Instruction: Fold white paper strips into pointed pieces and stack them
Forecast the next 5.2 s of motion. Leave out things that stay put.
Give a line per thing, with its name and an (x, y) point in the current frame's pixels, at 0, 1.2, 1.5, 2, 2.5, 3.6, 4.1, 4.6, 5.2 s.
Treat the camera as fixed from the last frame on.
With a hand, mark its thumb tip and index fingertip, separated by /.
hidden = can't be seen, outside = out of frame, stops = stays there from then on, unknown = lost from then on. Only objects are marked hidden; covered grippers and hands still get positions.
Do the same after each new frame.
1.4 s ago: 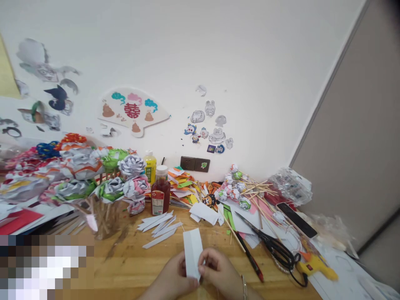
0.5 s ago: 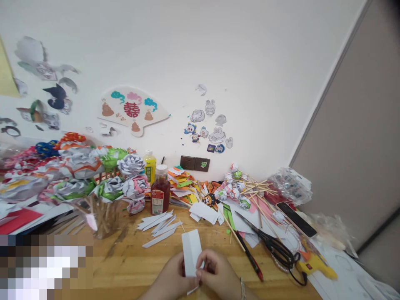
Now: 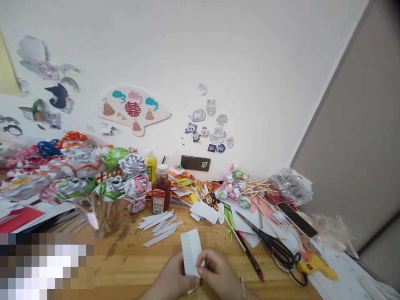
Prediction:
white paper strip: (191, 253) (199, 259) (196, 268) (201, 275) (202, 275) (203, 277) (203, 278) (203, 284) (204, 285)
left hand: (196, 284)/(201, 265) (192, 256)/(190, 244) (193, 252)/(187, 241) (198, 258)/(192, 269) (198, 260)/(191, 272) (199, 261)/(196, 274) (198, 260)/(192, 271) (203, 270)/(195, 272) (202, 266)/(195, 275)
right hand: (202, 273)/(197, 268) (212, 246)/(212, 244) (203, 266)/(201, 254) (203, 264)/(200, 258) (204, 264)/(201, 256) (199, 272)/(200, 266) (203, 263)/(198, 257) (201, 265)/(194, 269) (200, 268)/(197, 269)

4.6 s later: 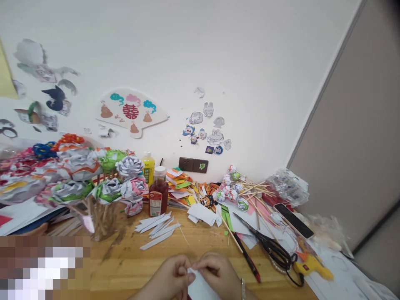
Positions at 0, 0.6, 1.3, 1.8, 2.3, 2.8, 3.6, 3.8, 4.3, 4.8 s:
white paper strip: (200, 287) (201, 288) (200, 288) (200, 289) (201, 291) (200, 287) (197, 285) (196, 283) (191, 261) (190, 252)
left hand: (200, 273)/(192, 275) (199, 268)/(192, 278) (197, 264)/(191, 279) (200, 272)/(193, 282) (200, 269)/(194, 280) (198, 263)/(191, 278) (196, 263)/(191, 276) (196, 261)/(192, 274) (194, 254)/(193, 265) (194, 260)/(193, 270)
right hand: (198, 268)/(191, 272) (198, 271)/(194, 272) (198, 271)/(195, 276) (198, 271)/(197, 274) (198, 273)/(197, 276) (201, 271)/(196, 273) (201, 271)/(194, 262) (201, 269)/(195, 260) (202, 267)/(197, 269) (197, 274)/(190, 274)

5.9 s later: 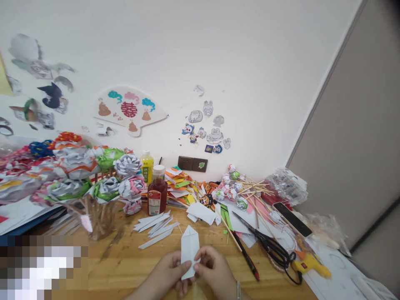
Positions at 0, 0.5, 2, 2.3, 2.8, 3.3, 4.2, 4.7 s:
white paper strip: (190, 253) (189, 252) (188, 252) (189, 252) (196, 250) (193, 236) (195, 276) (195, 281)
left hand: (196, 260)/(195, 271) (197, 264)/(197, 271) (199, 278)/(198, 269) (197, 282)/(198, 270) (198, 272)/(193, 269) (184, 244)/(180, 246) (192, 256)/(189, 268) (193, 257)/(189, 270)
right hand: (193, 266)/(196, 261) (193, 262)/(197, 261) (193, 267)/(194, 263) (192, 266)/(196, 263) (218, 234)/(215, 233) (218, 237)/(214, 239) (198, 259)/(194, 255) (196, 266)/(191, 262)

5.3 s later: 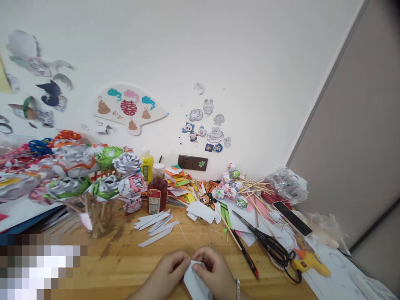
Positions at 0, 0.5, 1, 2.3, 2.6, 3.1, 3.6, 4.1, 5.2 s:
white paper strip: (196, 282) (196, 283) (195, 280) (196, 247) (196, 246) (195, 239) (198, 244) stops
left hand: (194, 258)/(190, 274) (194, 258)/(190, 277) (193, 256)/(186, 273) (196, 257)/(200, 258) (196, 260)/(199, 259) (190, 252)/(193, 247) (196, 262)/(196, 267) (194, 259)/(196, 257) (197, 258)/(192, 272)
right hand: (193, 266)/(192, 262) (194, 262)/(193, 264) (196, 260)/(193, 257) (200, 262)/(197, 263) (200, 262)/(197, 261) (197, 257)/(202, 272) (198, 255)/(199, 269) (196, 257)/(197, 269) (198, 259)/(195, 267)

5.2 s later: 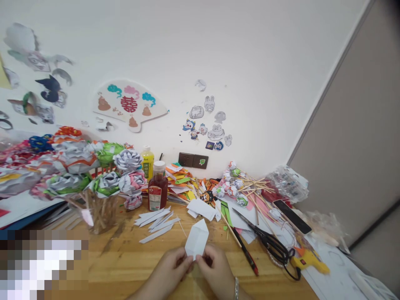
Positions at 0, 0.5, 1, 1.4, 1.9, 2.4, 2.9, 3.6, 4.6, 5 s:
white paper strip: (197, 240) (197, 243) (195, 254) (193, 249) (191, 248) (192, 246) (192, 245) (191, 246) (190, 245) (197, 263)
left hand: (197, 255)/(192, 268) (197, 255)/(192, 269) (183, 258)/(184, 266) (185, 262)/(182, 268) (183, 258)/(181, 261) (182, 248)/(183, 255) (180, 249)/(182, 249) (179, 250)/(180, 250) (178, 250)/(185, 244) (190, 264)/(199, 269)
right hand: (198, 256)/(195, 263) (195, 258)/(192, 269) (208, 248)/(207, 253) (203, 258)/(200, 249) (202, 252)/(201, 254) (200, 249)/(203, 249) (194, 250)/(190, 250) (208, 252)/(199, 250) (204, 254)/(197, 249) (201, 262)/(196, 244)

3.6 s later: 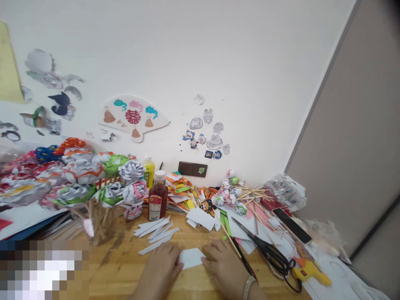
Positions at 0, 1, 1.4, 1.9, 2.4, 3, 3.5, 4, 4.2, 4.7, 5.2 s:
white paper strip: (191, 257) (190, 256) (197, 275) (197, 279) (194, 266) (193, 267) (194, 266) stops
left hand: (179, 262)/(180, 262) (179, 261)/(185, 255) (190, 276)/(199, 281) (184, 276)/(196, 262) (185, 265)/(183, 273) (184, 268)/(184, 273) (185, 265)/(185, 269) (184, 261)/(183, 269) (183, 262)/(183, 268) (182, 265)/(181, 266) (181, 264)/(180, 265)
right hand: (208, 264)/(199, 262) (204, 266)/(197, 260) (201, 275)/(196, 255) (207, 258)/(206, 264) (202, 272)/(203, 269) (204, 274)/(204, 270) (204, 266)/(203, 268) (204, 264)/(204, 268) (203, 264)/(203, 267) (199, 270)/(200, 270) (209, 269)/(204, 270)

